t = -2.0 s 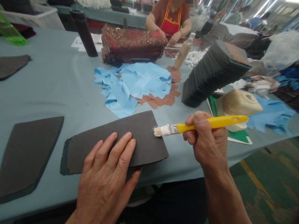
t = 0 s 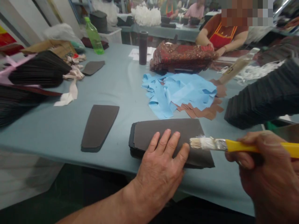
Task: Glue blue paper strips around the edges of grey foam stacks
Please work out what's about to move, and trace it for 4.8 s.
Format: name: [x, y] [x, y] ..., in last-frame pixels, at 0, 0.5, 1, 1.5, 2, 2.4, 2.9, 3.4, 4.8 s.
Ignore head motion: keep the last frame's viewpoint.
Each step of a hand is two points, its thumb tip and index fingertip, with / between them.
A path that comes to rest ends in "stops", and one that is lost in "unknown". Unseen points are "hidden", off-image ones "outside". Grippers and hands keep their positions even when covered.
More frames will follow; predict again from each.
yellow-handled glue brush: [252, 147] [189, 128] [200, 124] [206, 127] [186, 132] [179, 131] [177, 133] [173, 134] [290, 143]
left hand: [184, 164]/[188, 146] [183, 160]/[186, 145] [185, 161]/[188, 142] [185, 162]/[188, 143] [183, 163]/[185, 152] [184, 160]/[184, 153] [186, 161]/[186, 145] [186, 166]/[192, 144] [184, 163]/[189, 144]
right hand: [255, 129]/[248, 144] [175, 113]/[176, 131] [192, 108]/[188, 123] [201, 112]/[196, 125] [181, 117]/[176, 132] [175, 117]/[170, 130] [176, 120]/[172, 133] [172, 120]/[172, 134] outside/[279, 136]

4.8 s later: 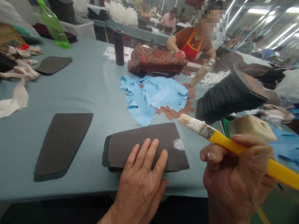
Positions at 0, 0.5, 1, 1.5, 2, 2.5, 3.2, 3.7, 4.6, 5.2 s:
yellow-handled glue brush: [238, 150] [242, 155] [197, 148] [148, 140] [144, 141] [138, 135] [143, 133] [139, 136] [143, 144] [139, 144]
left hand: [164, 171]/[167, 151] [166, 169]/[167, 151] [168, 175]/[166, 153] [166, 166]/[166, 145] [165, 168]/[167, 145] [164, 166]/[166, 143] [164, 167]/[166, 144] [162, 166]/[166, 144] [166, 168]/[168, 147] [165, 168]/[167, 148]

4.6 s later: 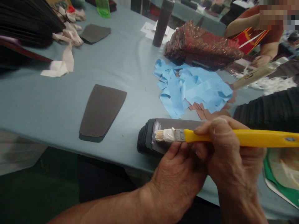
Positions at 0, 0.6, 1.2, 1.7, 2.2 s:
yellow-handled glue brush: [223, 137] [226, 136] [226, 131] [229, 136] outside
left hand: [203, 166]/[211, 146] [202, 166]/[210, 146] [201, 168]/[211, 145] [203, 170]/[210, 151] [200, 173]/[209, 153]
right hand: [206, 116]/[195, 137] [207, 113]/[197, 136] [204, 108]/[195, 127] [218, 115]/[206, 135] outside

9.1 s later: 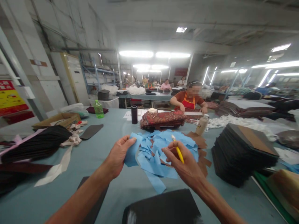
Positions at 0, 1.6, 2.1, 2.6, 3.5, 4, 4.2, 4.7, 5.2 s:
yellow-handled glue brush: [178, 150] hidden hidden outside outside [162, 205] [158, 206] [157, 205] [155, 207]
blue paper strip: [133, 149] hidden hidden outside outside outside outside outside outside

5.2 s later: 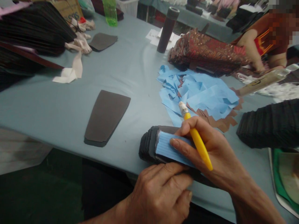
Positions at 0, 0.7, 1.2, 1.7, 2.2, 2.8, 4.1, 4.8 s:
yellow-handled glue brush: [195, 135] [189, 130] stops
left hand: [186, 186]/[195, 184] [184, 185]/[192, 183] [185, 188]/[192, 184] [184, 188]/[192, 185] [185, 188]/[191, 184] [185, 190]/[193, 185] [169, 183]/[176, 184] [152, 166]/[159, 164]

